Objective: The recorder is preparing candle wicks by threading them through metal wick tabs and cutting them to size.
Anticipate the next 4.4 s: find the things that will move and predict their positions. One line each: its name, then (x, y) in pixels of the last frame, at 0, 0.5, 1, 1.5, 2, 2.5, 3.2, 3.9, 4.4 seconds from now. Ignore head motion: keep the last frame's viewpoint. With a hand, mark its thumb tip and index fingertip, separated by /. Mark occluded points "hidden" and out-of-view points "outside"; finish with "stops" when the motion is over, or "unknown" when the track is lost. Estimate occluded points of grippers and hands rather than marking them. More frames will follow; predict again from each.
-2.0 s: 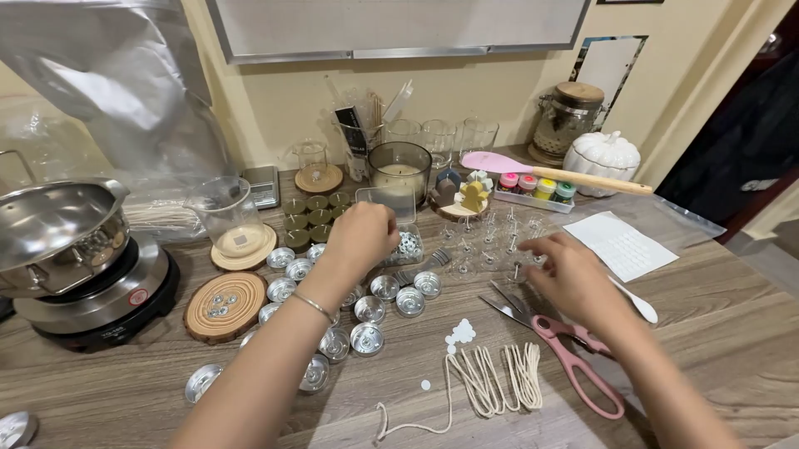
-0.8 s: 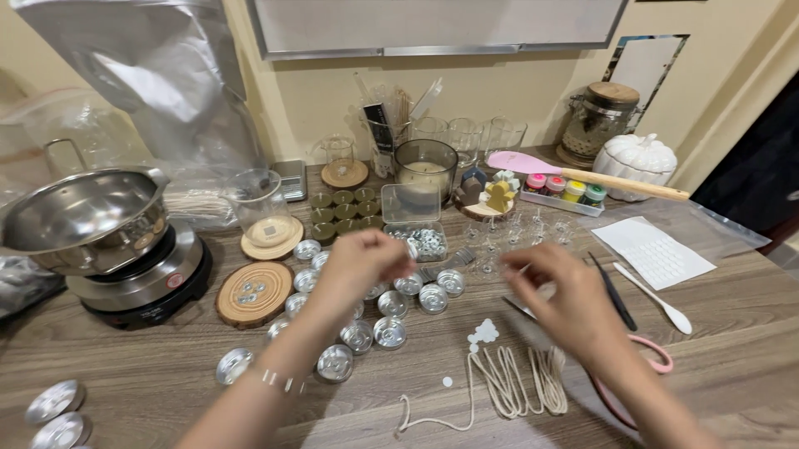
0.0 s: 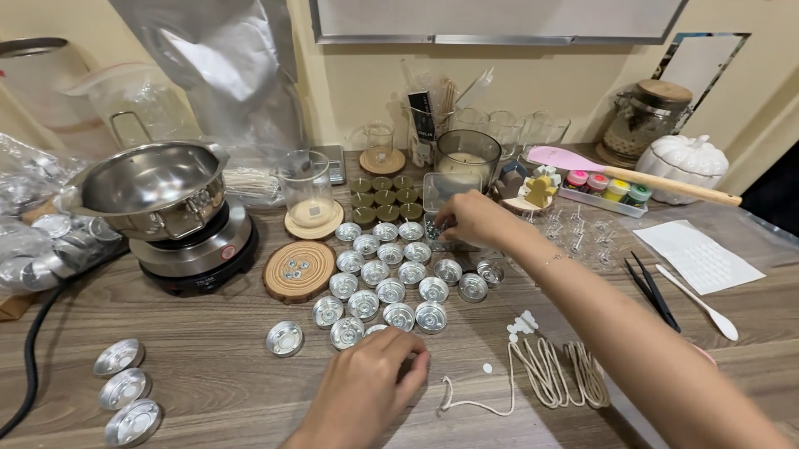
small metal wick tab: hidden hidden (464, 341) (472, 339) (447, 349) (447, 346) (459, 339) hidden hidden
small bunch of metal wick tabs: hidden (448, 225) (472, 336) (489, 333) (481, 331) (478, 324) (476, 326) (483, 330) (483, 330)
left hand: (420, 361)/(416, 356) (438, 346)/(434, 342) (462, 331)/(453, 337) (463, 341)/(461, 340) (443, 337)/(436, 327) (445, 351)/(440, 340) (451, 345)/(442, 351) (466, 342)/(457, 332) (475, 337)/(469, 332)
right hand: (442, 240)/(438, 223) (450, 226)/(449, 220) (483, 340)/(476, 325) (504, 330)/(489, 314) (500, 333)/(491, 319) (488, 347)/(484, 331) (482, 347)/(481, 335) (507, 330)/(503, 317) (502, 326)/(502, 315)

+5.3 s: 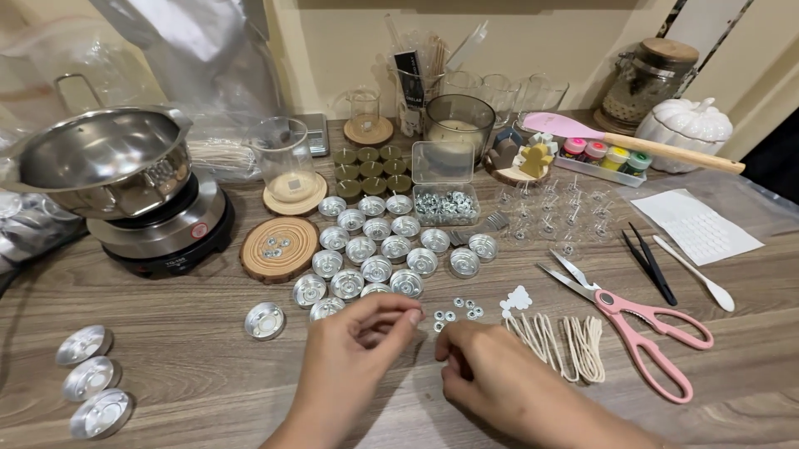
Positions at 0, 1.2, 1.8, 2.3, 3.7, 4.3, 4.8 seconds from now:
coiled cream wick string: (554, 347) (564, 331) (572, 324) (567, 324) (558, 329) (557, 327) (562, 331)
left hand: (410, 320)/(415, 306) (433, 339)/(433, 324) (428, 335)/(429, 323) (426, 331)/(417, 313) (422, 322)/(422, 311) stops
right hand: (450, 375)/(448, 359) (438, 349)/(428, 327) (451, 329)/(439, 336) (441, 323)/(436, 334) (445, 319)/(442, 308) stops

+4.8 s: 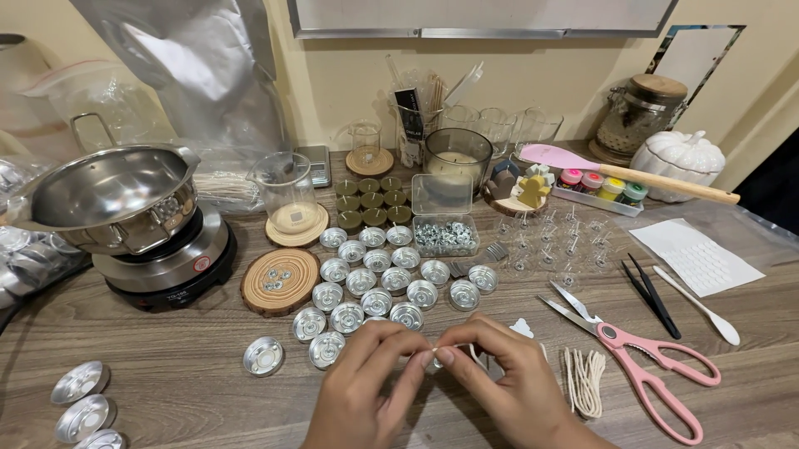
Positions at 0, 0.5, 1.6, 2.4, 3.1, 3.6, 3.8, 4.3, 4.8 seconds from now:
small metal wick tab: (433, 353) (430, 344) (431, 347) (434, 345) (442, 335) (437, 350) (435, 349) (441, 352) (428, 349)
left hand: (425, 361)/(421, 346) (413, 346)/(413, 321) (424, 357)/(424, 335) (426, 362)/(427, 341) (430, 358)/(431, 339) (428, 361)/(429, 338) (430, 362)/(429, 339) (433, 366)/(429, 345) (420, 361)/(418, 349)
right hand: (447, 357)/(445, 350) (455, 355)/(453, 341) (449, 358)/(448, 351) (447, 355)/(448, 344) (456, 341)/(440, 349) (452, 352)/(449, 345) (446, 356)/(443, 353) (448, 356)/(442, 363) (440, 363)/(427, 336)

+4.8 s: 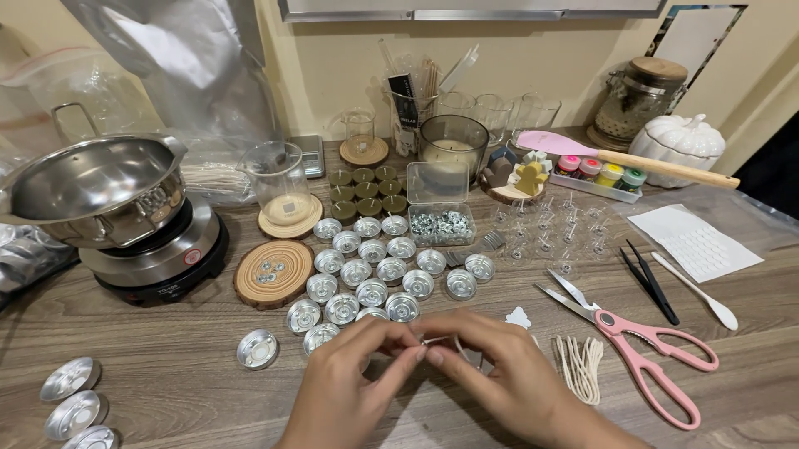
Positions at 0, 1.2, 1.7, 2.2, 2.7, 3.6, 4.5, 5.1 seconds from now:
pink-handled scissors: (607, 321) (607, 321) (607, 321) (607, 321) (607, 321) (607, 321) (609, 322) (483, 379)
coiled cream wick string: (566, 363) (568, 366) (566, 363) (575, 361) (574, 362) (581, 355) (547, 371) (543, 367)
small metal wick tab: (422, 343) (431, 349) (427, 346) (439, 336) (432, 344) (428, 340) (418, 337) (396, 317)
left hand: (414, 355)/(412, 343) (426, 358)/(419, 353) (423, 353)/(415, 346) (421, 360)/(422, 337) (417, 357)/(421, 336) (414, 353)/(418, 342) (403, 346)/(409, 332) (385, 334)/(391, 319)
right hand: (433, 357)/(420, 329) (440, 362)/(434, 343) (446, 350)/(443, 331) (448, 348)/(437, 328) (446, 359)/(438, 333) (460, 340)/(447, 327) (649, 384)/(654, 328) outside/(506, 418)

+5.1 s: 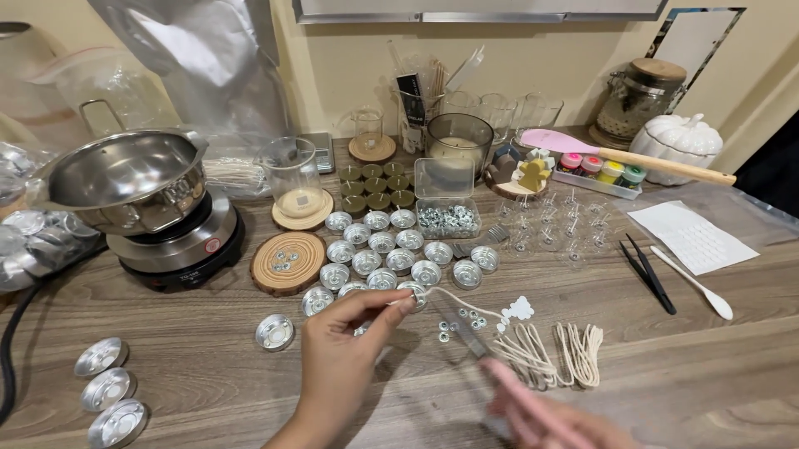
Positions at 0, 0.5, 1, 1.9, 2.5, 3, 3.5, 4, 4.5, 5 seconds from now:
pink-handled scissors: (492, 365) (447, 350) (441, 347) (584, 295) (644, 324) stops
coiled cream wick string: (549, 355) (551, 359) (553, 359) (545, 363) (545, 363) (545, 363) (562, 358) (575, 342) (586, 335) (590, 333)
small metal wick tab: hidden hidden hidden hidden hidden hidden (460, 325) (488, 341) (478, 329) (469, 317)
left hand: (405, 312)/(409, 298) (415, 316)/(418, 304) (412, 316)/(415, 304) (306, 273)/(303, 264) (293, 265)/(286, 257) (402, 297)/(403, 267) (455, 338)/(453, 330) (487, 357)/(487, 333) (455, 329)/(449, 312) (462, 333)/(459, 317)
right hand: (533, 434)/(513, 402) (456, 411)/(452, 378) (445, 417)/(456, 375) (613, 374)/(610, 334) (667, 378)/(684, 351) (607, 378)/(603, 342) (496, 380)/(492, 373) (498, 364)/(487, 356) (480, 330)/(478, 319) (482, 330)/(478, 320)

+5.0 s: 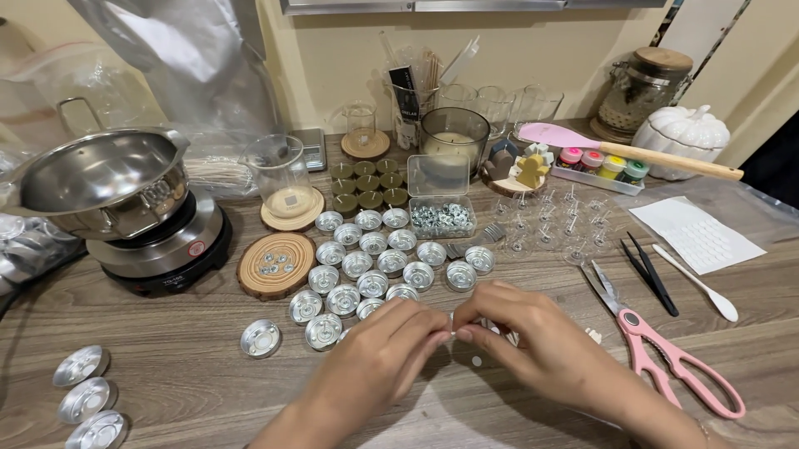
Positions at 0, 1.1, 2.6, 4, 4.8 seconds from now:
small metal wick tab: (449, 326) (429, 307) (437, 304) (449, 323) (452, 324)
left hand: (442, 343)/(439, 325) (425, 308)/(435, 308) (428, 319)/(432, 307) (436, 330)/(441, 320) (445, 339)/(446, 326)
right hand: (463, 338)/(460, 328) (469, 315)/(469, 305) (463, 319)/(458, 307) (456, 339)/(454, 314) (459, 336)/(462, 306)

